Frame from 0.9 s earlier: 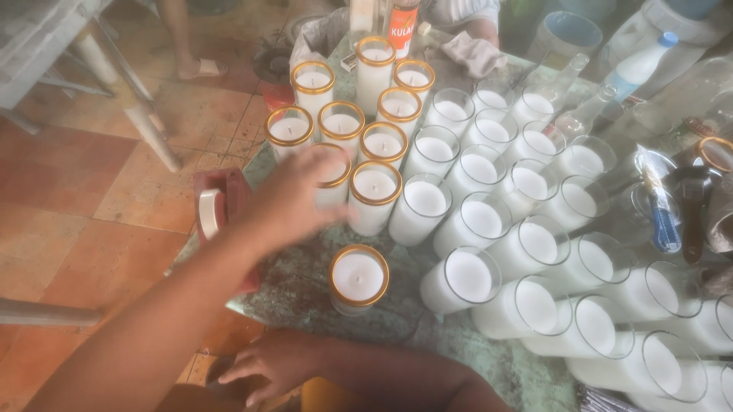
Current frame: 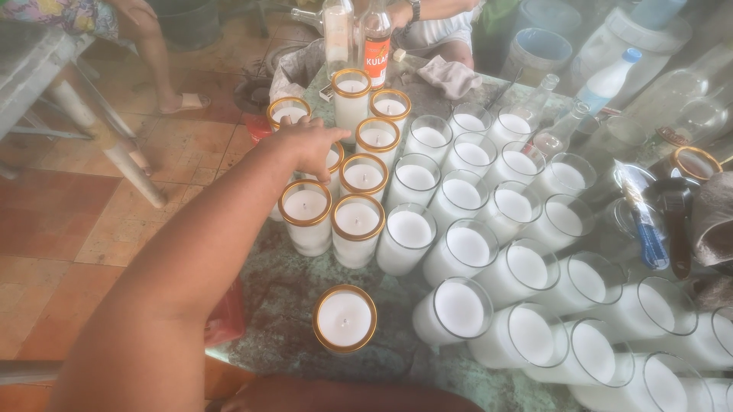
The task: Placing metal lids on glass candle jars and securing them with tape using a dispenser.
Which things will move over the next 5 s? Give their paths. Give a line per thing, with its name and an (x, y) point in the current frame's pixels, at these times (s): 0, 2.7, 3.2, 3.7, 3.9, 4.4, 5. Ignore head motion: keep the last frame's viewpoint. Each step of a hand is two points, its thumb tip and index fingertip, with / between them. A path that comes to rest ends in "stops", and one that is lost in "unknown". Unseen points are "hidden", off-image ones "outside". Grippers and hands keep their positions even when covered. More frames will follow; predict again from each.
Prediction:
white candle jar with gold lid: (326, 167) (342, 127) (336, 131) (328, 122) stops
left hand: (327, 186)/(348, 134) (353, 137)/(349, 100) (344, 128)/(348, 80) (119, 331)/(84, 288) (98, 397)/(76, 369) (143, 402)/(138, 405) outside

